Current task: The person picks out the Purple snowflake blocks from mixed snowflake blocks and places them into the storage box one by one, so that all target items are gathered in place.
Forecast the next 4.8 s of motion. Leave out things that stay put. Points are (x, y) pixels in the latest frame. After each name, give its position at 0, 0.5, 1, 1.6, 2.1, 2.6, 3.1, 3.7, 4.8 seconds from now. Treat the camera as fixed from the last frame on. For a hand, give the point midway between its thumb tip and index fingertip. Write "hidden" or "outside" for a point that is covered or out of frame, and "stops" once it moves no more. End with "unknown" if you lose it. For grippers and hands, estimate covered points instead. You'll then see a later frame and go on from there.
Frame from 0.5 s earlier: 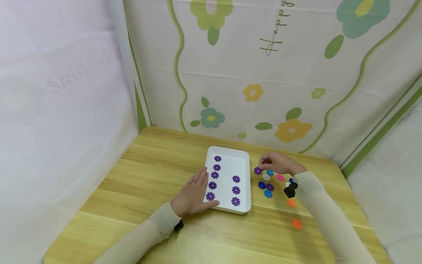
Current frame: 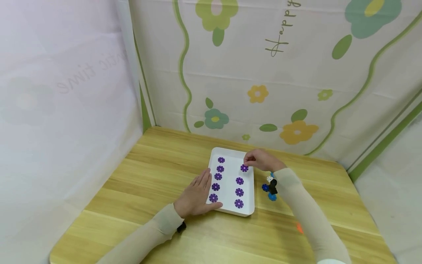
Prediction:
purple snowflake block: (274, 189) (274, 189) (274, 189) (274, 189) (274, 189) (276, 188) (276, 184) (255, 167) (241, 164)
right hand: (245, 166) (240, 170) (243, 167) (271, 180) (275, 190) (275, 191) (280, 184) (258, 166) (243, 163)

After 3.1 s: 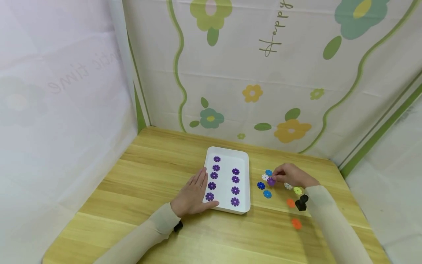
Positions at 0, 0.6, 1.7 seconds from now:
purple snowflake block: (271, 182) (251, 166) (236, 162)
right hand: (274, 181) (253, 164) (238, 162)

